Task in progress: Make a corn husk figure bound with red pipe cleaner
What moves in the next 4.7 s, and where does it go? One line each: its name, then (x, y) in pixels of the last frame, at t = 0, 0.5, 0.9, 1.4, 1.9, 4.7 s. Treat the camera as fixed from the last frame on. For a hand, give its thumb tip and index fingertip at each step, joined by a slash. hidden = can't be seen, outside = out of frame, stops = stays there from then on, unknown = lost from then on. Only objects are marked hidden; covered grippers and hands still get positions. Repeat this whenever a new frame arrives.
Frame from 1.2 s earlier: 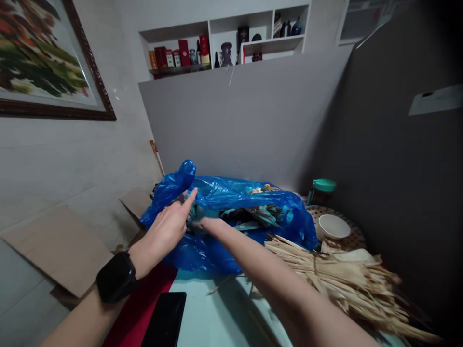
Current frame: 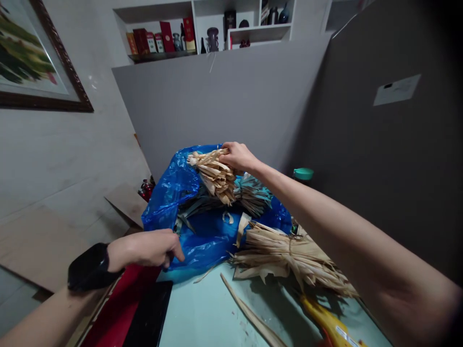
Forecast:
blue plastic bag: hidden (208, 217) (212, 220) (204, 216) (223, 212) (213, 208)
tied corn husk bundle with flared ends: (216, 173) (221, 179) (224, 182) (243, 185) (242, 288) (264, 267)

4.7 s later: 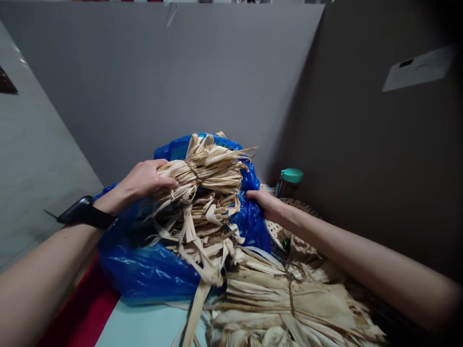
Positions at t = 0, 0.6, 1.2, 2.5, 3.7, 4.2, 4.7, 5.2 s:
blue plastic bag: (177, 236) (172, 240) (172, 240) (172, 240) (172, 240) (172, 240) (177, 245) (183, 234)
small tied bundle of corn husk strips: (201, 171) (200, 172) (196, 174) (193, 175) (175, 185) (174, 186) (206, 182) (198, 195)
loose corn husk scraps: (201, 231) (197, 226) (198, 232) (201, 228) (198, 242) (182, 243) (182, 243) (173, 230)
left hand: (178, 180)/(172, 176) (183, 182)/(178, 176) (182, 186)/(178, 181) (177, 188)/(174, 180) (163, 196)/(162, 185) (155, 200)/(158, 188) (140, 231)/(156, 222) (146, 244)/(150, 207)
right hand: (244, 200)/(239, 194) (211, 236)/(205, 228) (220, 238)/(210, 231) (237, 203)/(237, 205) (178, 290)/(167, 274) (171, 228)/(159, 219) (198, 187)/(194, 180) (166, 232)/(169, 232)

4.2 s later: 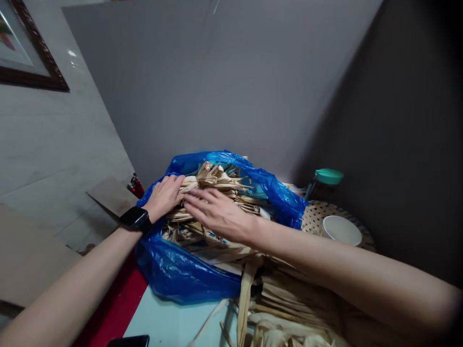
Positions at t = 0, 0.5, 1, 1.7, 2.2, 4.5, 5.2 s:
blue plastic bag: (206, 239) (209, 237) (211, 227) (214, 230) (218, 227) (190, 227) (197, 225)
tied corn husk bundle with flared ends: (286, 338) (286, 338) (286, 338) (286, 338) (286, 338) (286, 338) outside
small tied bundle of corn husk strips: (211, 180) (238, 179) (242, 190) stops
loose corn husk scraps: (210, 239) (210, 239) (204, 222) (204, 228) (193, 227) (227, 231) (257, 233)
left hand: (184, 192)/(186, 181) (170, 219)/(184, 212) (174, 231)/(177, 198) (153, 242)/(174, 212) (151, 223)/(167, 203) (168, 220)/(180, 205) (245, 271)/(242, 243)
right hand: (201, 219)/(190, 211) (223, 183)/(219, 176) (193, 223)/(194, 223) (215, 196)/(214, 196) (191, 215)/(192, 215) (262, 211)/(243, 210) outside

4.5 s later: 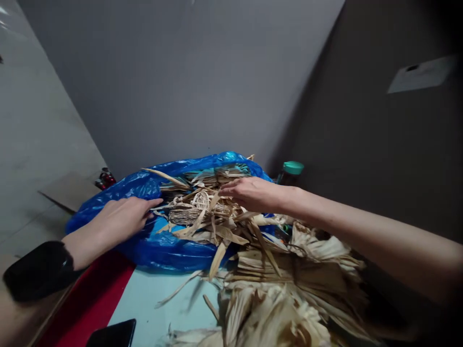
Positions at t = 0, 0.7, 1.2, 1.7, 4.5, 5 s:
blue plastic bag: (174, 217) (180, 212) (172, 227) (178, 213) hidden (185, 207)
tied corn husk bundle with flared ends: (250, 318) outside (234, 182) (212, 206) hidden hidden
loose corn husk scraps: (210, 217) (236, 217) (236, 217) hidden hidden hidden
left hand: (150, 212)/(162, 197) (226, 249)/(223, 227) (200, 221)/(201, 217) (198, 219)/(201, 211) unknown
right hand: (240, 197)/(224, 198) outside/(234, 329) (283, 229)/(264, 188) (221, 212)/(212, 192) unknown

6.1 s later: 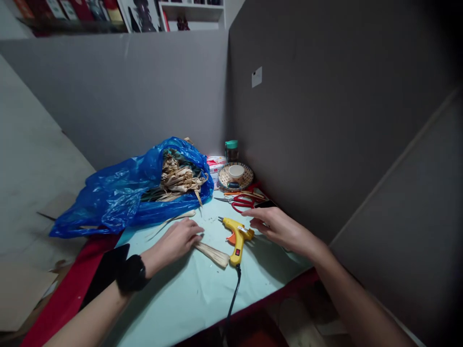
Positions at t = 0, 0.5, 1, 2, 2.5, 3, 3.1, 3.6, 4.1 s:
blue plastic bag: (137, 191) (142, 181) (144, 171) (141, 175) (130, 150) (101, 112) (98, 113) (107, 130) hidden
teal dyed corn husk bundle: (176, 159) (176, 159) (176, 159) (168, 164) (147, 134) (120, 96) (126, 98) (121, 112) hidden
left hand: (200, 236)/(204, 236) (169, 196)/(171, 192) (162, 190)/(165, 190) (169, 190)/(174, 176) unknown
right hand: (254, 224)/(240, 215) (198, 189)/(192, 184) (187, 186)/(185, 188) (184, 142)/(180, 145) (151, 121)/(153, 122) (163, 94)/(159, 102) (164, 104)/(157, 106) (186, 161)/(183, 151) (193, 186)/(188, 170)

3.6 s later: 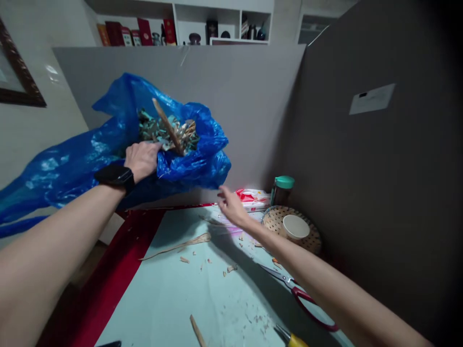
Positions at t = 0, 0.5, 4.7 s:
blue plastic bag: (137, 149) hidden (133, 227)
teal dyed corn husk bundle: (159, 130) hidden (165, 215)
right hand: (224, 199)/(220, 183) (223, 228)/(220, 205) (237, 227)/(233, 229)

